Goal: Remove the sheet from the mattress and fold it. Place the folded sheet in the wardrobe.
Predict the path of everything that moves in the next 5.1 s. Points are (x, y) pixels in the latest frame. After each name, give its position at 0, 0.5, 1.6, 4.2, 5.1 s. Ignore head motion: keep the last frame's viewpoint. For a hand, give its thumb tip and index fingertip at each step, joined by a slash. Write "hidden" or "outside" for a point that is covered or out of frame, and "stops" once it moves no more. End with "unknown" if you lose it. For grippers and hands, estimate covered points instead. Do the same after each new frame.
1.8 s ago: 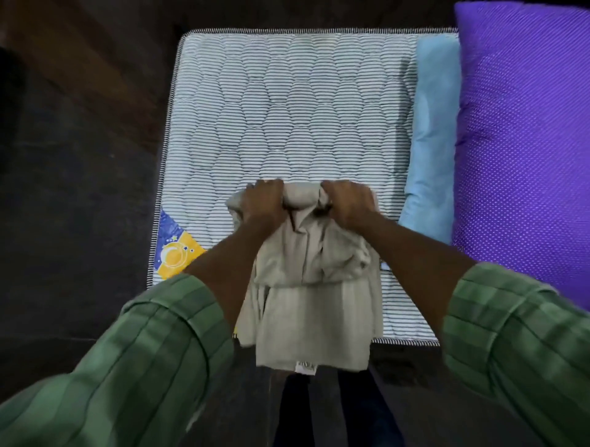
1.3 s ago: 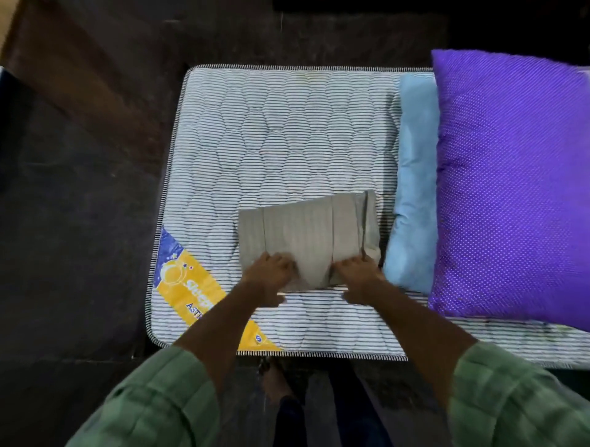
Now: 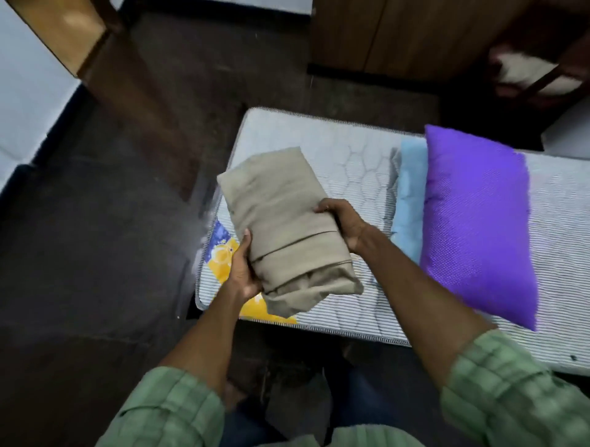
beige sheet: (286, 230) outside outside outside outside
wooden wardrobe door: (343, 32) (343, 32) (343, 32) outside outside
left hand: (254, 230)/(275, 235) (55, 170)/(102, 176) outside outside outside
right hand: (315, 214)/(304, 217) (161, 155)/(105, 165) outside outside outside

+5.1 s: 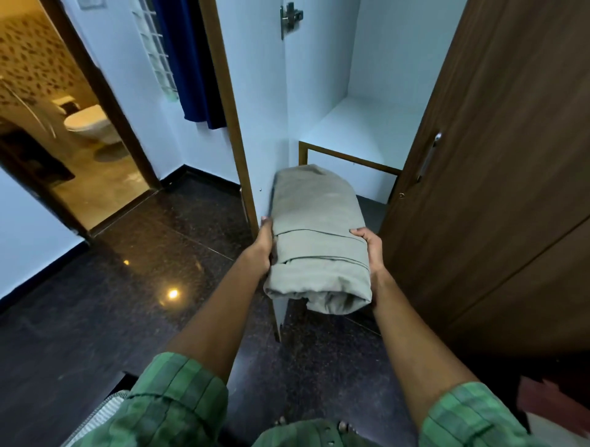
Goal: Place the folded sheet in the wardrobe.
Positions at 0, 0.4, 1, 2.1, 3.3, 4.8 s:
beige sheet: (318, 238) (314, 203) (347, 116) (361, 88) (352, 107) hidden
wooden wardrobe door: (258, 120) (241, 96) (241, 96) (241, 96) (242, 107) (360, 57)
left hand: (268, 212)/(288, 229) (274, 193)/(303, 205) (322, 117)/(330, 123) (342, 113)/(347, 108) (254, 203)/(265, 184) (391, 154)/(384, 168)
right hand: (349, 235)/(339, 230) (350, 206)/(342, 202) (368, 116)/(358, 124) (355, 122)/(363, 114) (230, 231)/(248, 197) (398, 173)/(452, 165)

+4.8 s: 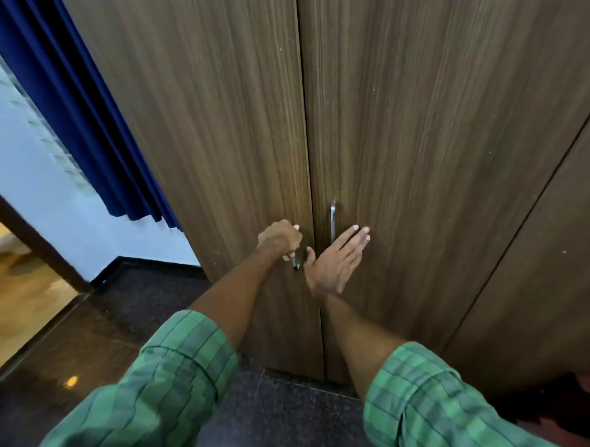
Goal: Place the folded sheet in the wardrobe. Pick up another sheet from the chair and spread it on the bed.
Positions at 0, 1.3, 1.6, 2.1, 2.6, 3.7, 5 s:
left hand: (295, 232)/(293, 247) (579, 443)/(578, 445) outside outside outside unknown
right hand: (309, 250)/(358, 232) outside outside outside outside unknown

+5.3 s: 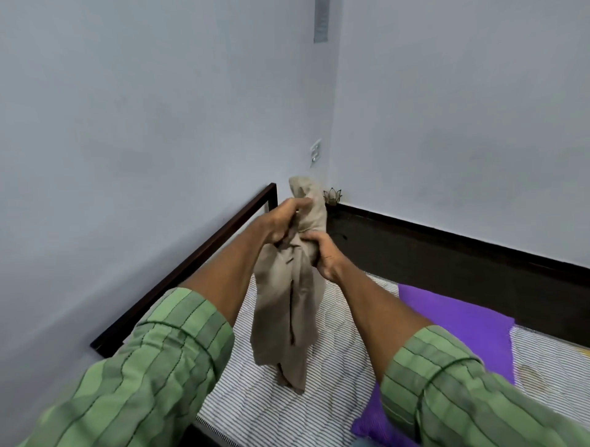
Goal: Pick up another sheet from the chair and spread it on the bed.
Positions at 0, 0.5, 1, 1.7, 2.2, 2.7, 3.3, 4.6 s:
beige sheet: (289, 286) (320, 276) (329, 281) (317, 278) (320, 278) (316, 263) (318, 272) (303, 282)
left hand: (315, 202)/(315, 218) (303, 235)/(299, 238) (299, 218)/(294, 221) (322, 200)/(325, 217) (306, 209)/(290, 212) (298, 208)/(284, 200) (291, 213)/(292, 216) (294, 202)/(296, 200)
right hand: (296, 236)/(292, 234) (346, 220)/(344, 220) (351, 229)/(344, 222) (336, 211)/(318, 217) unknown

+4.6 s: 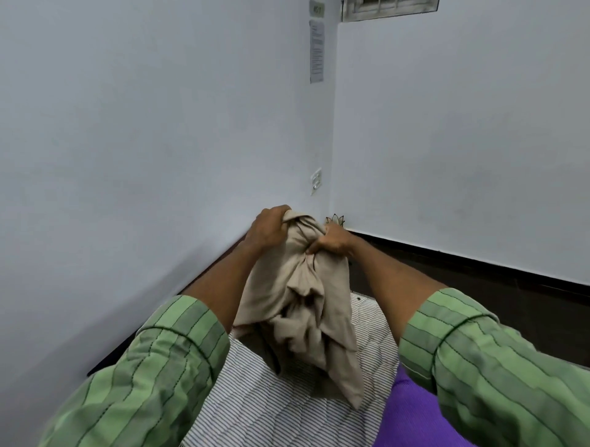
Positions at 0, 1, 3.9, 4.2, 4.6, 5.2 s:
beige sheet: (300, 304) (308, 291) (325, 342) (323, 343) (325, 339) (329, 335)
left hand: (288, 224)/(291, 223) (297, 216)/(307, 202) (321, 261)/(327, 256) (317, 269)/(323, 256) (308, 257)/(315, 249) (310, 240)/(322, 245)
right hand: (307, 256)/(316, 249) (308, 229)/(308, 209) (344, 232)/(325, 236) (321, 249)/(316, 250) (332, 267)/(328, 251) (346, 267)/(342, 249)

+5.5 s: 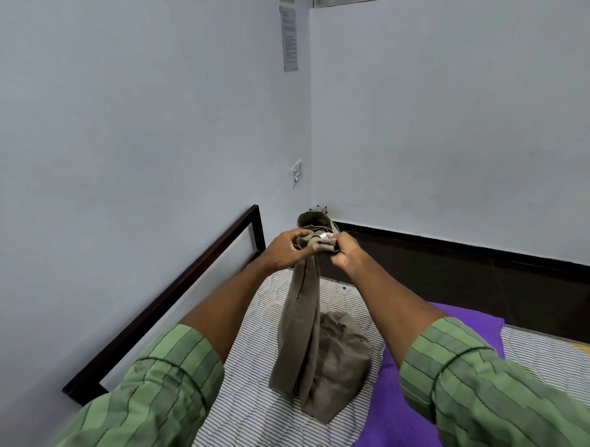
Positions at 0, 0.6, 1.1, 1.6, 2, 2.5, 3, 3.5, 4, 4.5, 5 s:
beige sheet: (313, 330) (313, 331) (312, 330) (318, 334) (320, 339) (317, 338) (316, 341) (318, 353) (306, 345) (273, 348) (270, 338)
left hand: (316, 245)/(315, 239) (296, 242)/(297, 242) (292, 246)/(295, 246) (290, 236)/(291, 237) (281, 246)/(292, 240) (263, 227)/(275, 219) (289, 256)/(288, 238) (282, 244)/(290, 242) (247, 216)/(238, 220) (240, 271)/(241, 266) (201, 221)/(211, 213)
right hand: (330, 249)/(322, 242) (307, 248)/(308, 233) (322, 251)/(323, 229) (300, 262)/(304, 245) (309, 245)/(304, 241) (321, 298)/(318, 301) (297, 234)/(302, 247) (285, 250)/(283, 263) (280, 272)/(280, 274) (265, 251)/(281, 254) (275, 288)/(289, 282)

